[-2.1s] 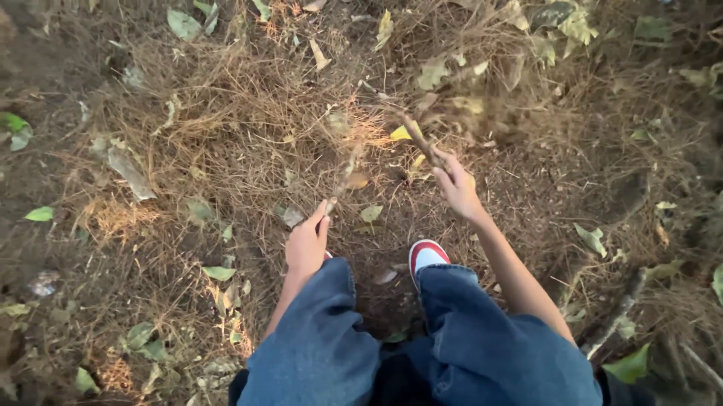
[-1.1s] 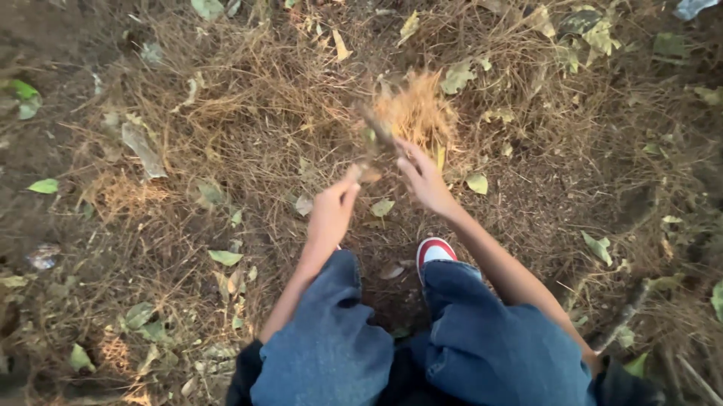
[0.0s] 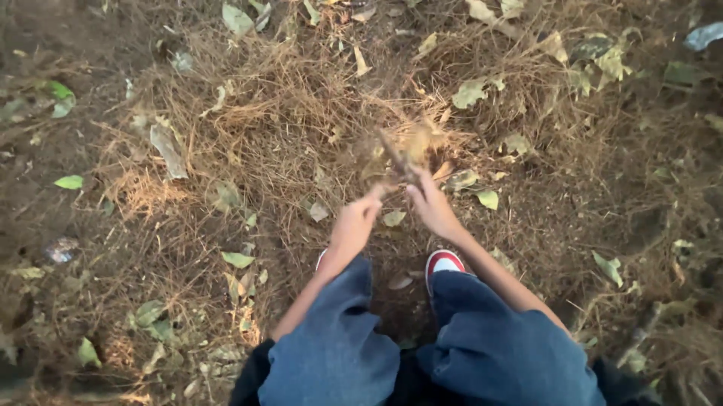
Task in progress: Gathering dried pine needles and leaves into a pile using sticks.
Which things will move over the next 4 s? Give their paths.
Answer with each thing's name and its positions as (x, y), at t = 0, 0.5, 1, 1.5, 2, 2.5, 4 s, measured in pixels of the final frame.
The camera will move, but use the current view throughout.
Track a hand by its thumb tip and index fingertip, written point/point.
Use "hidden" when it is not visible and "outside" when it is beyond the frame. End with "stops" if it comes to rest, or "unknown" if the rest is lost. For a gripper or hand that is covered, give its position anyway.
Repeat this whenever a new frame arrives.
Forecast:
pale mottled stick: (390, 185) (362, 144) (379, 136) (362, 173) (351, 158) (352, 161) (344, 156)
dark brown stick: (398, 158) (501, 186) (408, 161) (455, 157) (455, 140) (358, 187) (356, 163)
left hand: (374, 206)/(376, 195) (349, 182)/(349, 174) (360, 188)/(359, 169) (341, 204)/(340, 196) (335, 200)/(332, 182) (337, 201)/(333, 184) (329, 202)/(326, 183)
right hand: (414, 187)/(412, 165) (488, 201)/(484, 199) (409, 184)/(410, 164) (448, 186)/(446, 180) (442, 174)/(446, 162) (374, 203)/(370, 185) (373, 184)/(367, 162)

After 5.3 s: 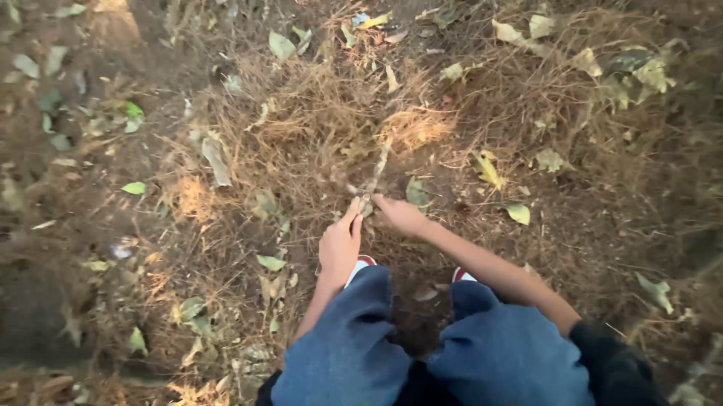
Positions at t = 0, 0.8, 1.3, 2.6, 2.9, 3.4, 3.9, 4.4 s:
dark brown stick: (359, 192) (408, 188) (503, 157) (544, 105) (407, 196) (517, 122) (428, 165) (409, 162)
long curled tan leaf: (516, 37) (516, 37) (516, 37) (502, 43) (509, 91) (456, 178) (418, 203) (418, 203)
right hand: (379, 215)/(374, 191) (425, 191)/(419, 179) (491, 198)/(500, 185) (521, 138)/(534, 121) (420, 214)/(421, 191) (511, 153)/(521, 128) (442, 185)/(425, 163) (425, 185)/(416, 158)

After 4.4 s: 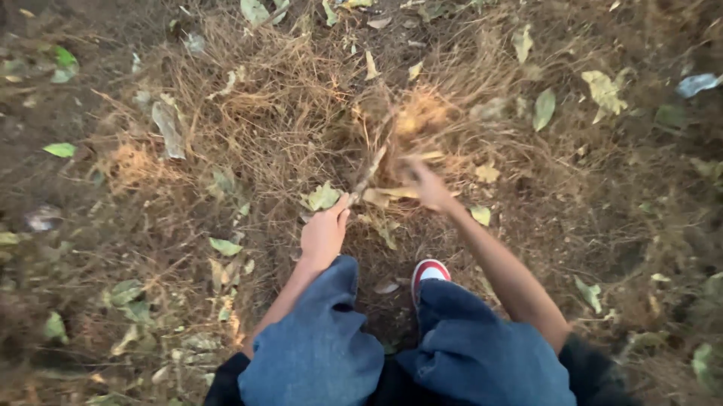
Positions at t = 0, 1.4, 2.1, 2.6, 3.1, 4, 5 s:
pale mottled stick: (369, 171) (359, 173) (344, 186) (353, 185) (349, 172) (302, 117) (379, 100)
dark brown stick: (398, 161) (507, 106) (422, 152) (418, 184) (564, 166) (517, 138) (535, 112)
heap of dried pine needles and leaves: (311, 118) (315, 121) (315, 125) (319, 125) (327, 126) stops
left hand: (347, 213)/(347, 197) (342, 211)/(341, 194) (335, 211)/(331, 193) (342, 216)/(341, 199) (333, 209)/(330, 193) (289, 181)/(283, 156) (354, 145)/(352, 134)
right hand: (411, 186)/(405, 158) (491, 118)/(500, 93) (438, 177)/(429, 152) (438, 213)/(435, 192) (533, 184)/(552, 168) (506, 155)/(511, 136) (519, 142)/(525, 128)

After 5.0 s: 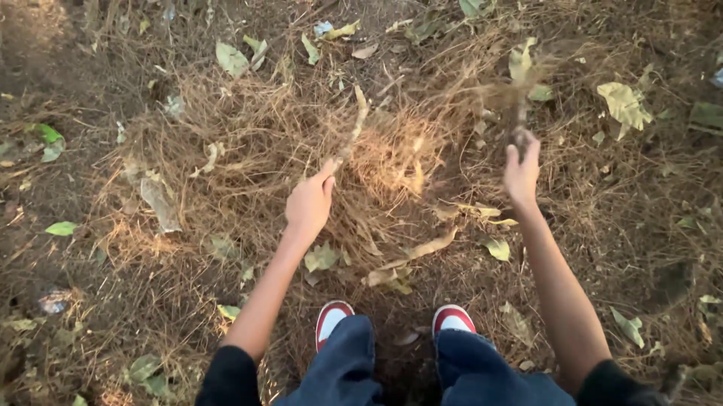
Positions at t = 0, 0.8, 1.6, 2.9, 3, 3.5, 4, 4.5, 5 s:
pale mottled stick: (354, 130) (313, 142) (311, 175) (282, 173) (275, 177) (306, 172) (351, 168) (385, 178) (382, 184)
dark brown stick: (521, 118) (510, 101) (492, 98) (350, 165) (399, 142) (551, 147) (579, 140) (463, 188) (544, 152)
left hand: (334, 179)/(332, 167) (299, 200)/(293, 174) (296, 235)/(290, 212) (274, 242)/(266, 219) (271, 243)/(261, 220) (295, 237)/(288, 213) (332, 223)/(327, 201) (360, 227)/(358, 205) (360, 227)/(359, 206)
right hand: (507, 152)/(513, 135) (492, 127)/(495, 112) (471, 122)/(484, 109) (362, 176)/(352, 156) (417, 161)/(407, 144) (534, 173)/(544, 158) (567, 175)/(571, 157) (472, 201)/(472, 186) (541, 175)/(549, 158)

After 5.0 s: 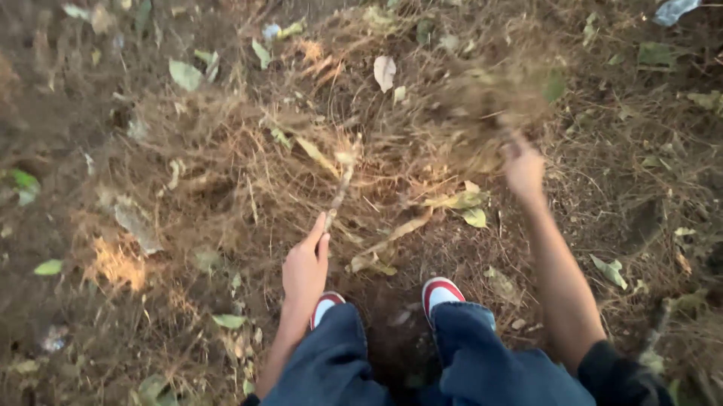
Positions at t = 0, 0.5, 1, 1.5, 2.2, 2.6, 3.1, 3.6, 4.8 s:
pale mottled stick: (341, 189) (272, 179) (126, 210) (167, 234) (260, 219) (241, 211) (73, 292) (175, 234) (276, 190)
dark brown stick: (503, 126) (491, 158) (403, 159) (295, 270) (360, 159) (404, 109) (423, 95) (430, 100) (386, 119)
heap of dried pine needles and leaves: (277, 175) (277, 175) (276, 183) (286, 177) (306, 146) (347, 131) (332, 147) (324, 136) (336, 114)
left hand: (327, 237)/(323, 216) (267, 238)/(258, 216) (157, 277)/(136, 259) (189, 263)/(187, 266) (275, 252)/(261, 232) (247, 240)/(233, 217) (103, 312)/(105, 318) (190, 246)/(177, 235) (279, 213)/(271, 192)
right hand: (504, 150)/(509, 131) (486, 173)/(493, 154) (408, 173)/(402, 148) (319, 267)/(304, 262) (372, 169)/(360, 155) (420, 123)/(416, 109) (444, 113)/(443, 99) (445, 122)/(446, 107) (403, 134)/(396, 119)

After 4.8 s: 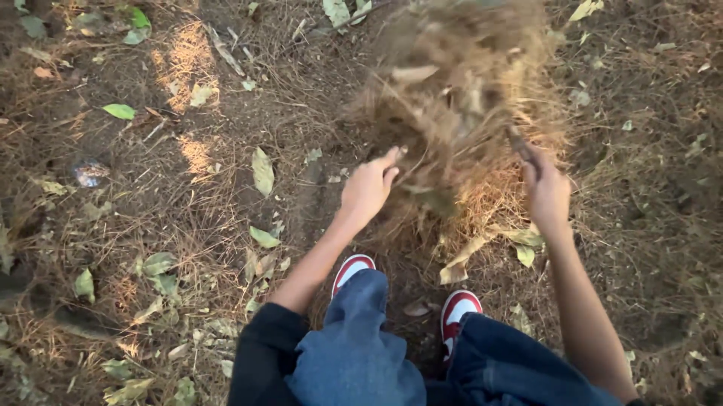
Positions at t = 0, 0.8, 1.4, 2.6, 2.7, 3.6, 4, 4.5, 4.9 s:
pale mottled stick: (403, 149) (371, 143) (393, 159) (401, 137) (382, 137) (422, 169) (434, 212) stops
dark brown stick: (520, 144) (554, 185) (485, 181) (443, 151) (470, 155) (525, 204) (455, 234) (439, 234) (433, 236)
heap of dried pine needles and leaves: (463, 118) (450, 132) (455, 118) (451, 119) (449, 122) (448, 141) stops
crumpled gray wrapper: hidden (400, 120) (400, 115) (298, 132) stops
left hand: (393, 169)/(396, 148) (357, 170)/(358, 155) (388, 186)/(384, 160) (376, 177)/(379, 152) (369, 175)/(371, 154) (401, 214)/(397, 195) (436, 236)/(436, 237) (438, 252)/(438, 254) (428, 247)/(432, 250)
right hand: (529, 164)/(527, 149) (565, 202)/(565, 193) (486, 191)/(481, 178) (462, 174)/(460, 157) (481, 170)/(485, 157) (513, 231)/(529, 223) (453, 261)/(461, 249) outside outside

